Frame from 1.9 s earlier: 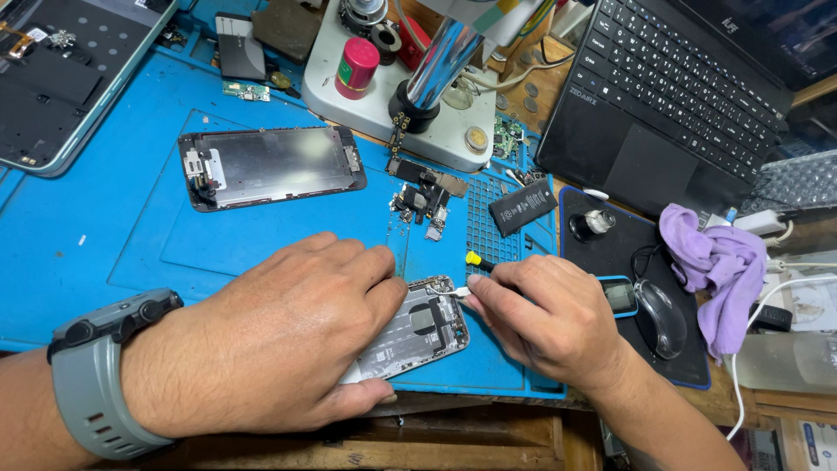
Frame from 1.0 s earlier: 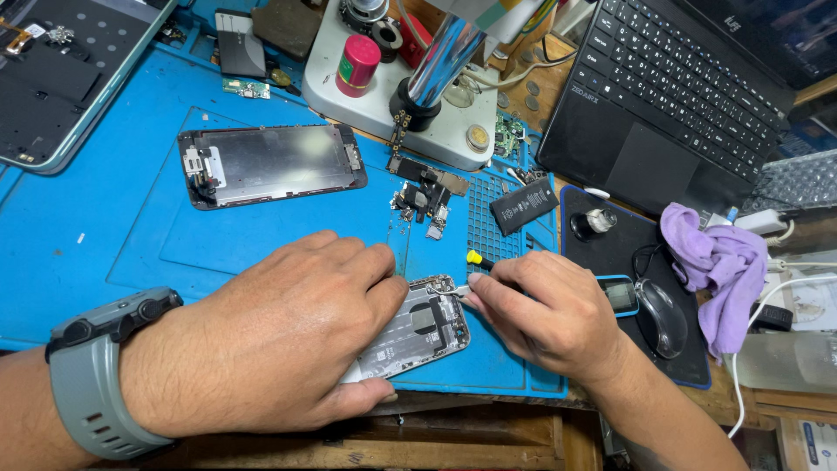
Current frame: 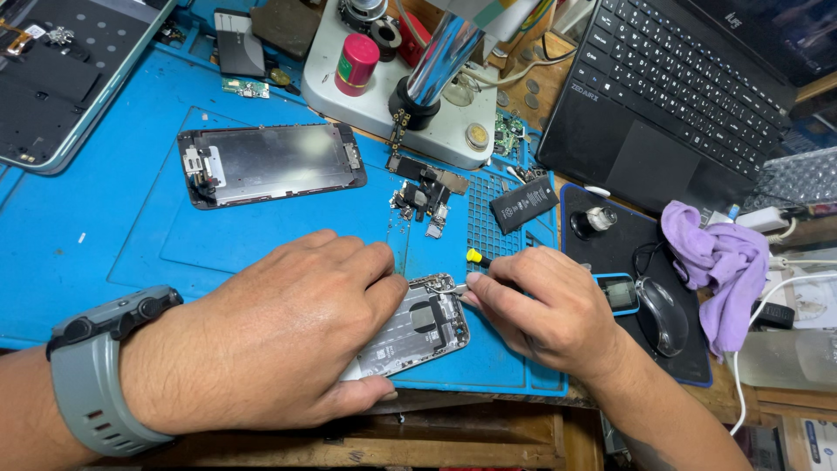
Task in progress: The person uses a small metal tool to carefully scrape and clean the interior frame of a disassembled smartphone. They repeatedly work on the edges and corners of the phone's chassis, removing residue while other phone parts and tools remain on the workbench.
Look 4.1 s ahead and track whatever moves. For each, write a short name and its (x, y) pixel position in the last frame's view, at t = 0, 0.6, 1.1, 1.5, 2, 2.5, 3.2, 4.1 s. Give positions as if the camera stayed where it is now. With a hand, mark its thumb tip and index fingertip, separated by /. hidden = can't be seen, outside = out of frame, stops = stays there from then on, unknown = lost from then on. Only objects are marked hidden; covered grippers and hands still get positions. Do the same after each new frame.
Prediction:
right hand: (465, 299)/(472, 283) (466, 301)/(470, 280) (473, 304)/(471, 280) (480, 305)/(464, 279) (486, 313)/(460, 277) (482, 307)/(462, 275) (482, 306)/(462, 272) (476, 309)/(455, 275)

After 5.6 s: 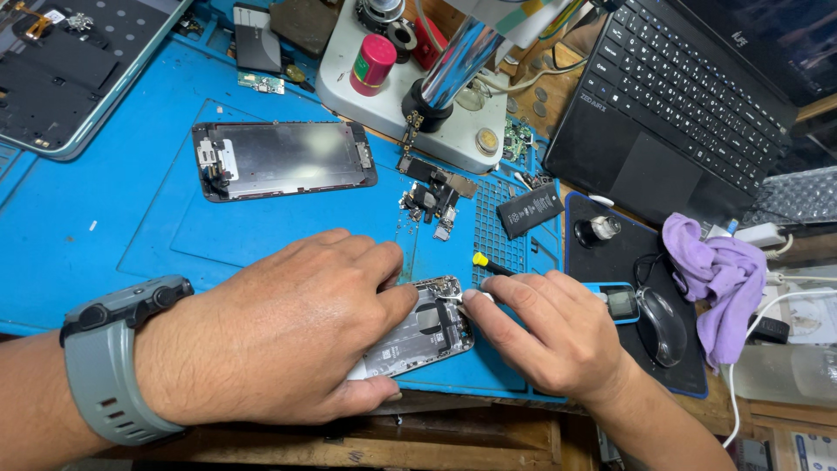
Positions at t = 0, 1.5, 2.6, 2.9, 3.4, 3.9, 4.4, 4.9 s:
right hand: (490, 315)/(471, 289) (482, 313)/(465, 284) (480, 313)/(465, 280) (474, 307)/(471, 279) (463, 306)/(469, 284) (468, 307)/(469, 283) (472, 309)/(467, 281) (473, 312)/(460, 283)

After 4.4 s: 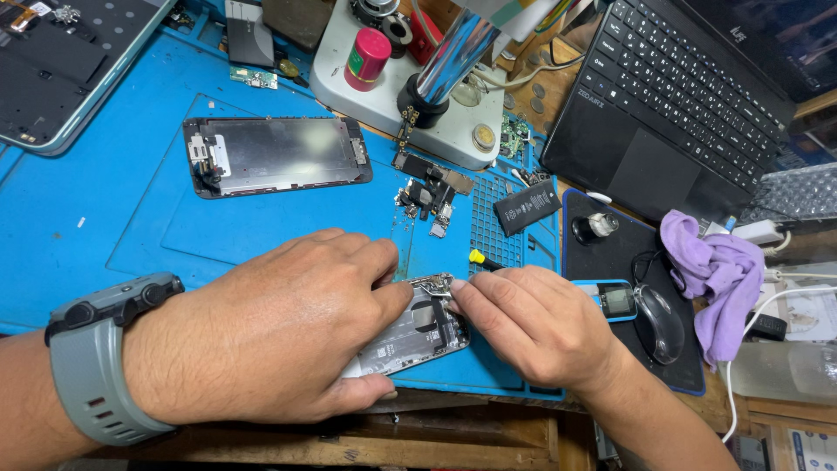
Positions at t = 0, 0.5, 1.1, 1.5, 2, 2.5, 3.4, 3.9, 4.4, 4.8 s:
right hand: (468, 307)/(462, 278) (469, 310)/(455, 280) (457, 312)/(455, 279) (457, 308)/(454, 278) (452, 305)/(460, 276) (450, 306)/(456, 280) (463, 311)/(452, 277) (462, 307)/(459, 277) (468, 302)/(463, 282) (460, 302)/(461, 281)

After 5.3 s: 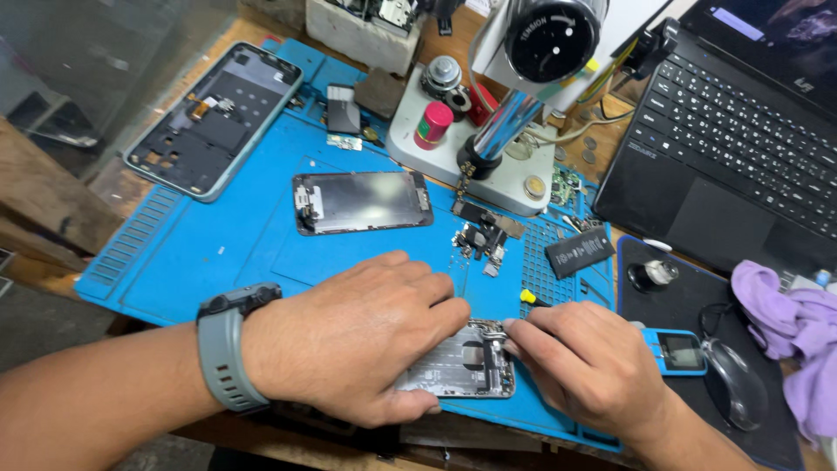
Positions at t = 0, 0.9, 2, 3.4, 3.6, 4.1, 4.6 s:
silver phone chassis: (452, 361) (455, 358) (466, 348) (458, 348) stops
metal tweezers: (501, 336) (510, 331) (516, 326) (508, 324) (507, 325) (517, 322) (517, 328)
left hand: (423, 406)/(444, 329) (423, 398)/(441, 327) (442, 396)/(451, 330) stops
right hand: (511, 347)/(512, 325) (527, 342)/(519, 315) (539, 342)/(529, 320) (530, 338)/(517, 315) (531, 339)/(516, 314) (522, 329)/(528, 313) (520, 335)/(528, 314)

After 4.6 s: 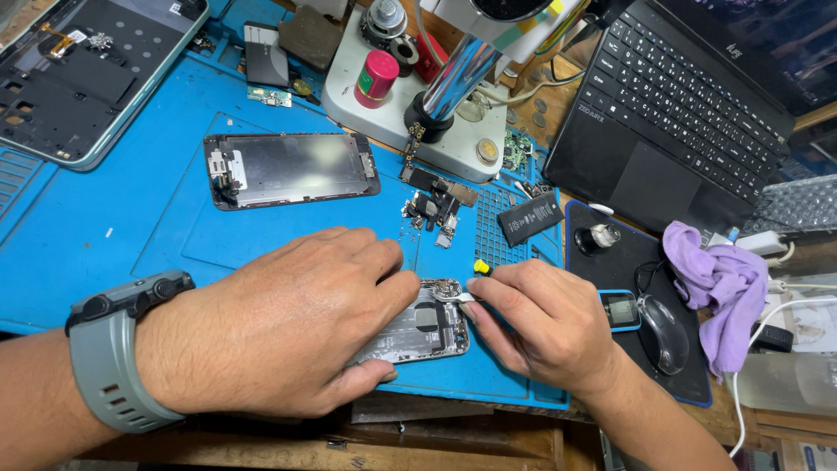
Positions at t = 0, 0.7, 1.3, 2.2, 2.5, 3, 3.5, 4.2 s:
silver phone chassis: (403, 323) (403, 324) (401, 324) (404, 324) (406, 324) (407, 326) (409, 328) (419, 326)
metal tweezers: (464, 297) (456, 295) (451, 296) (453, 296) (454, 295) (459, 293) (462, 310) (488, 280)
left hand: (383, 377)/(388, 307) (380, 376)/(389, 307) (381, 376)/(384, 308) (383, 379)/(384, 312) (383, 379)/(386, 309) (384, 380)/(388, 306) (387, 379)/(388, 308) (397, 376)/(421, 293)
right hand: (468, 304)/(476, 281) (458, 299)/(467, 285) (458, 306)/(461, 287) (458, 307)/(464, 289) (458, 307)/(466, 287) (465, 300)/(474, 285) (468, 315)/(478, 296) (495, 286)/(503, 271)

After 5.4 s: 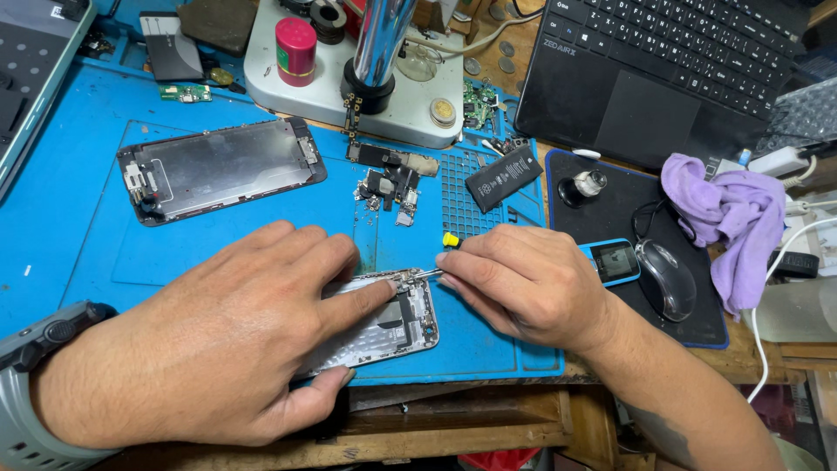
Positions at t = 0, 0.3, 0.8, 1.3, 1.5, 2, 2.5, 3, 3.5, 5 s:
left hand: (329, 379)/(382, 289) (330, 381)/(376, 296) (332, 383)/(363, 304) (329, 381)/(377, 292) (331, 382)/(370, 296) (329, 377)/(361, 289) (331, 380)/(366, 297) (329, 381)/(376, 295) (333, 383)/(370, 300) (343, 392)/(368, 305)

